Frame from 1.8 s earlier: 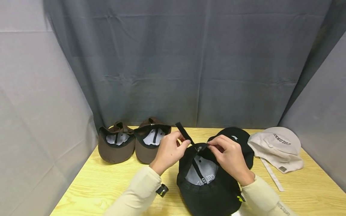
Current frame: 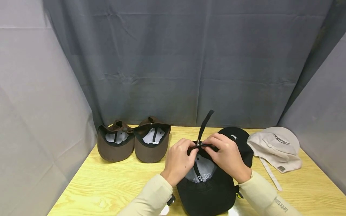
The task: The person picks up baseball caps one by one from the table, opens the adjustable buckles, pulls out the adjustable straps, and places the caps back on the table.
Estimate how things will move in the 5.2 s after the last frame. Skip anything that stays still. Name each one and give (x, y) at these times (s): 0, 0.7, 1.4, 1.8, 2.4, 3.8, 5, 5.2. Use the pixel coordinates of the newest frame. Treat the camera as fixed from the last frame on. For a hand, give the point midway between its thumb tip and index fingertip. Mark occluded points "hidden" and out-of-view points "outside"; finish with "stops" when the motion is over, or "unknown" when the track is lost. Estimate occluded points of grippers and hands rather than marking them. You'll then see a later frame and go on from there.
right hand: (207, 145) (210, 142) (212, 142) (211, 144) stops

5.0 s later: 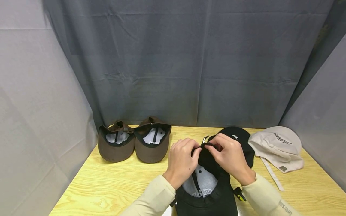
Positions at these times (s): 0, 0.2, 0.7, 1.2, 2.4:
left hand: (204, 147) (203, 148) (195, 147) (196, 145) (181, 152)
right hand: (213, 145) (214, 145) (218, 141) (211, 151) (215, 148)

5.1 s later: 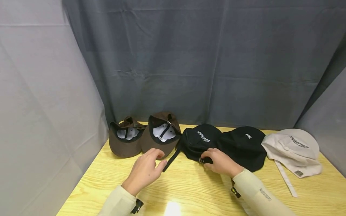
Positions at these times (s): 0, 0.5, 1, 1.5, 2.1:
left hand: (171, 158) (163, 158) (158, 157) (156, 155) unknown
right hand: (207, 160) (214, 165) (210, 162) (200, 155) unknown

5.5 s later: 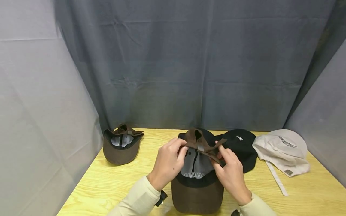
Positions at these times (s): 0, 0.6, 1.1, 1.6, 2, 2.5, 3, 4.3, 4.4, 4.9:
brown baseball cap: (197, 172) (196, 175) (196, 174) (197, 175) (201, 180) (203, 184) (204, 186) (203, 189) stops
left hand: (193, 145) (191, 145) (191, 143) (188, 150) (182, 163) (197, 152) (204, 157) (201, 151) stops
right hand: (217, 149) (217, 152) (209, 162) (215, 153) (215, 153) (213, 150) (214, 152) (207, 157) (207, 158) (210, 160)

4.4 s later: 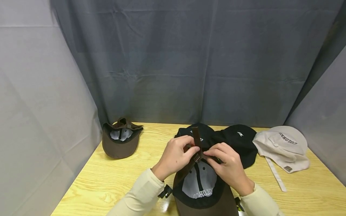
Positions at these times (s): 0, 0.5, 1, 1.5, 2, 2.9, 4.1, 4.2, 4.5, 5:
brown baseball cap: (203, 185) (204, 185) (205, 187) (206, 182) (205, 179) (204, 178) (205, 179) (204, 179) (205, 180) (206, 183)
left hand: (201, 148) (198, 147) (199, 144) (200, 154) (204, 150) (201, 148) (207, 145) (206, 145) (204, 146) (209, 145)
right hand: (207, 154) (210, 156) (208, 156) (213, 149) (212, 149) (215, 143) (215, 145) stops

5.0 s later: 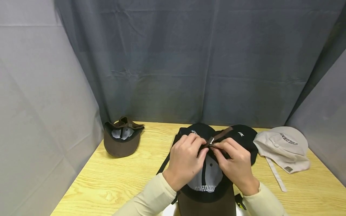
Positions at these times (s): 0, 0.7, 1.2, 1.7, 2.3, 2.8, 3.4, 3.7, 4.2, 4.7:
left hand: (210, 144) (207, 147) (210, 144) (209, 146) (208, 146) (210, 146) (209, 147) (210, 146) (209, 149) (202, 145)

